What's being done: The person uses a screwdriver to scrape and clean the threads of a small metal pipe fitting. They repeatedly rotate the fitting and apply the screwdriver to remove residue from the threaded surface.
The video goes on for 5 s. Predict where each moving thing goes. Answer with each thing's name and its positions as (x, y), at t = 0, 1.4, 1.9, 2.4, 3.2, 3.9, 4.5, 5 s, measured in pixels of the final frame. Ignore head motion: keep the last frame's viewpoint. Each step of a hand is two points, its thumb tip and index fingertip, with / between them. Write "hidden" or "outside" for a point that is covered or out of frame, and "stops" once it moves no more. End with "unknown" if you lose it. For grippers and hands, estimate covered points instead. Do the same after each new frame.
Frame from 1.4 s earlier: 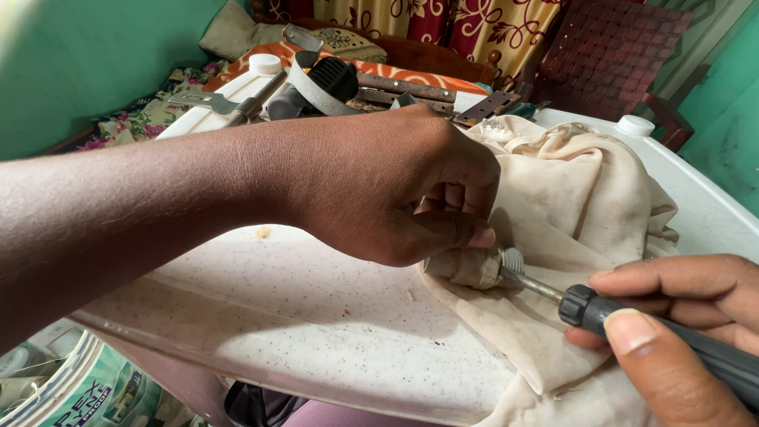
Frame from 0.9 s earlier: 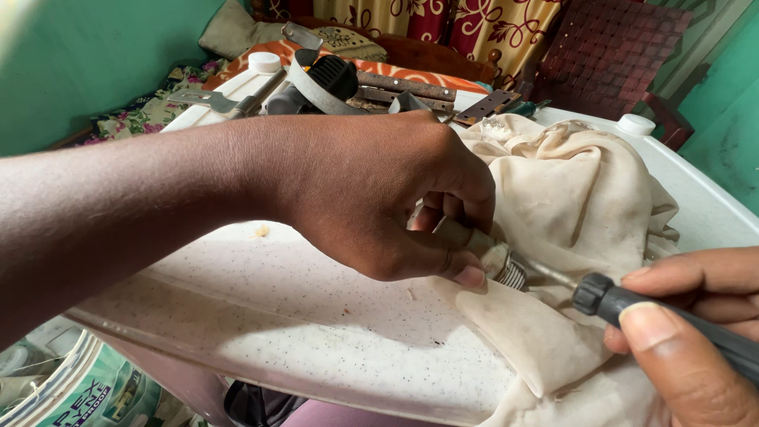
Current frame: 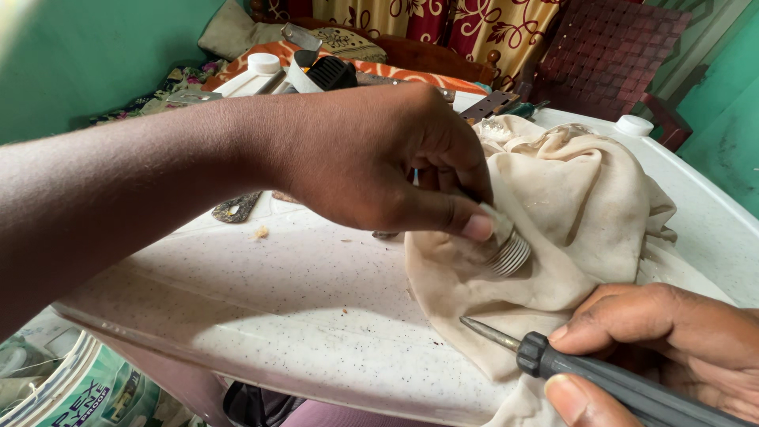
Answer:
black-handled screwdriver: (599, 377) (642, 309) (635, 342) (641, 347) (653, 359) (647, 344) (630, 321) (648, 299)
small threaded pipe fitting: (498, 240) (471, 274) (468, 276) (472, 277) (479, 282) (481, 285) (465, 292) (480, 258)
left hand: (483, 239)/(482, 220) (454, 299)/(491, 258) (448, 309)/(495, 267) (450, 317)/(494, 267) (453, 323)/(499, 275) (452, 328)/(498, 274) (433, 353)/(429, 276) (464, 304)/(428, 257)
right hand: (555, 371)/(571, 341) (643, 332)/(631, 276) (628, 356)/(606, 303) (636, 356)/(612, 313) (657, 380)/(630, 324) (669, 368)/(629, 308) (677, 310)/(632, 284) (690, 311)/(659, 277)

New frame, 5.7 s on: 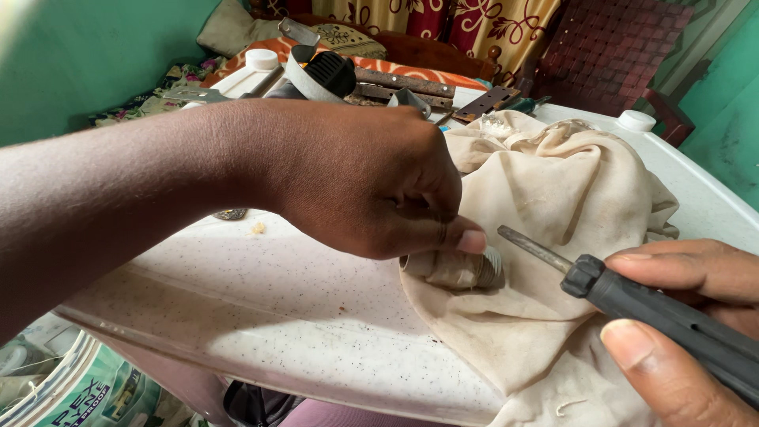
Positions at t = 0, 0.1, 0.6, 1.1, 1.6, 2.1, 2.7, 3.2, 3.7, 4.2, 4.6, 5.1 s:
black-handled screwdriver: (640, 307) (640, 309) (633, 313) (628, 331) (649, 300) (646, 318) (665, 307) (665, 285) (648, 311) (610, 279) (662, 297) (656, 289)
small threaded pipe fitting: (455, 268) (447, 266) (462, 256) (460, 261) (454, 268) (459, 281) (464, 273) (470, 277) (472, 279) (472, 275) stops
left hand: (475, 250)/(403, 255) (488, 244)/(418, 245) (452, 290)/(449, 240) (454, 268)/(460, 245) (424, 327)/(460, 248) (422, 334)/(460, 260) (437, 306)/(447, 250) (449, 317)/(439, 260) (454, 318)/(440, 266) (450, 313)/(427, 265) (446, 308)/(430, 262) (445, 310)/(434, 259)
right hand: (613, 323)/(630, 272) (613, 322)/(628, 275) (609, 330)/(619, 265) (596, 328)/(624, 279) (648, 315)/(674, 287) (607, 327)/(651, 284) (667, 319)/(629, 288) (618, 282)/(606, 283) (595, 301)/(610, 293) (555, 283)/(581, 283) (593, 268)/(611, 269) (591, 260)/(597, 273)

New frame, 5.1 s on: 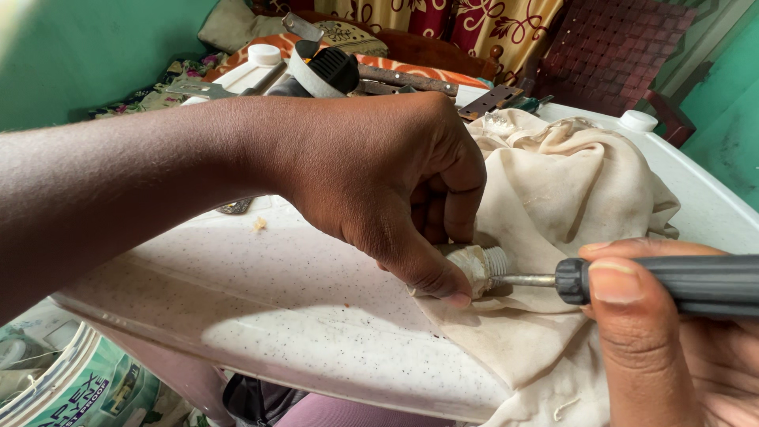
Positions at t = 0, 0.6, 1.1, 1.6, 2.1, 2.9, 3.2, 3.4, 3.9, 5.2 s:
black-handled screwdriver: (664, 282) (674, 272) (681, 271) (628, 291) (673, 260) (604, 332) stops
left hand: (448, 304)/(437, 255) (449, 308)/(439, 256) (449, 308)/(437, 258) (448, 308)/(439, 256) (450, 276)/(466, 250) (435, 301)/(445, 258) (454, 306)/(446, 273) (458, 315)/(438, 279) (454, 321)/(435, 280) (453, 322)/(437, 283)
right hand: (595, 256)/(600, 270) (614, 241)/(616, 267) (617, 242)/(601, 265) (653, 256)/(629, 275) (659, 249)/(687, 250) (565, 265)/(583, 252) (513, 294)/(526, 269) (508, 296)/(516, 268) (496, 303)/(511, 286) (520, 318)/(583, 218)

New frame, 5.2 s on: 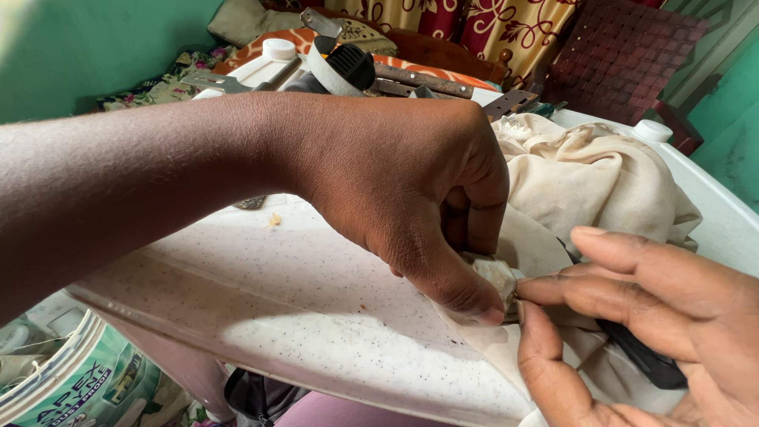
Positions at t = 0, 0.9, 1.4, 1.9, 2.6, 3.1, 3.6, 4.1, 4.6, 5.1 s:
right hand: (537, 323)/(610, 224) (603, 306)/(560, 256) (606, 315)/(573, 272) (540, 318)/(551, 284) (536, 330)/(591, 299) (517, 328)/(575, 341) (544, 304)/(609, 274) (534, 314)/(619, 217) (557, 326)/(599, 301) (521, 316)/(560, 297)

